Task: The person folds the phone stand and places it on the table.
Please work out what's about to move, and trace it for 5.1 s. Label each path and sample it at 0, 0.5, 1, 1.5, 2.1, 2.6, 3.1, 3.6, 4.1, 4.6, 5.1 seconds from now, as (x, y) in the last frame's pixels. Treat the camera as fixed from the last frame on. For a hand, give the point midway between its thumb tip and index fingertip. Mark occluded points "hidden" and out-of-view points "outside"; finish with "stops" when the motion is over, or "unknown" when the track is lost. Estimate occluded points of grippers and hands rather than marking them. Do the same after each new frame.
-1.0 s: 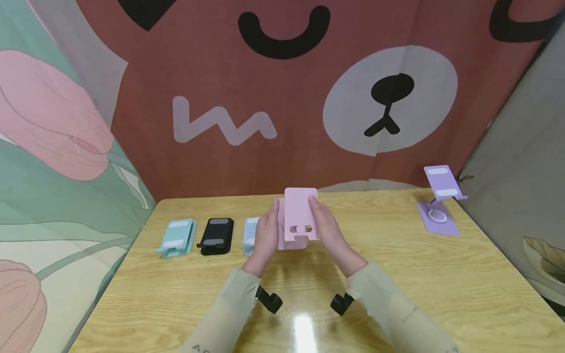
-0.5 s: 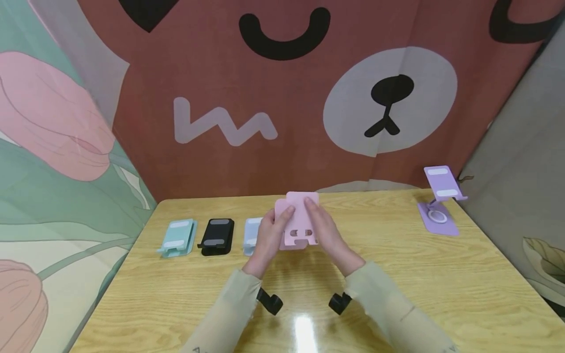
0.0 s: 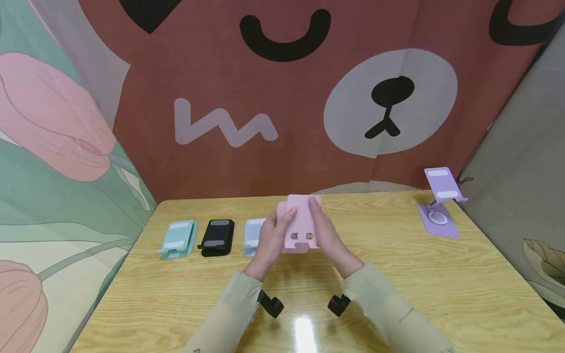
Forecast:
right hand: (309, 207) (307, 207) (308, 207) (309, 208) (310, 211) (313, 209) (313, 209) (310, 212) (310, 214) (310, 216) (311, 218)

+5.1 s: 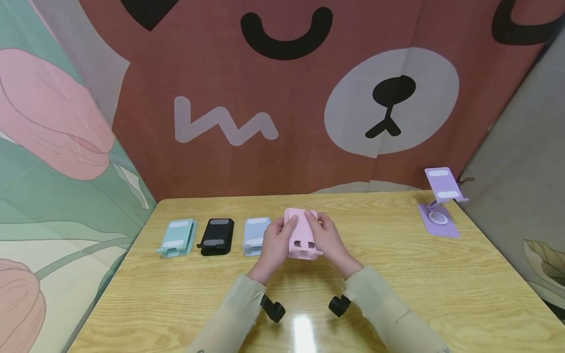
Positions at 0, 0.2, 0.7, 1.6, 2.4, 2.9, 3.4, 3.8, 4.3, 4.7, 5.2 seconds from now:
left hand: (299, 218) (299, 218) (301, 220) (303, 225) (300, 226) (300, 224) (301, 230) (300, 232) (298, 237) (296, 230) (301, 225)
right hand: (311, 218) (311, 218) (312, 218) (323, 216) (386, 194) (441, 185) (456, 185) (456, 187) (465, 185) (461, 188) (446, 183)

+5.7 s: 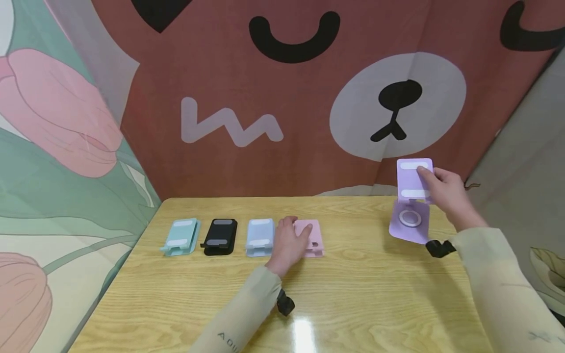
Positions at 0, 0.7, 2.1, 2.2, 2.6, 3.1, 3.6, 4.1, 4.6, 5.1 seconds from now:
purple phone stand: (412, 200) (381, 197) (330, 210) (329, 210) (323, 210) (314, 210) (311, 213) (309, 215) (307, 220) (307, 224)
left hand: (306, 222) (307, 217) (318, 210) (317, 210) (312, 210) (299, 208) stops
right hand: (423, 174) (388, 168) (334, 181) (333, 181) (329, 184) (324, 190) (318, 196) (317, 203) (310, 209) (308, 215)

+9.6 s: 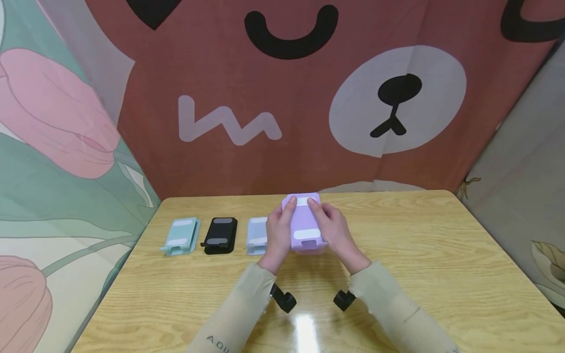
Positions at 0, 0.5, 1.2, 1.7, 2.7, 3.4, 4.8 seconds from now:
purple phone stand: (305, 222) (305, 224) (305, 225) (305, 226) (307, 225) (317, 225) (347, 229)
right hand: (314, 204) (313, 208) (314, 211) (313, 212) (314, 211) (325, 209) (356, 216)

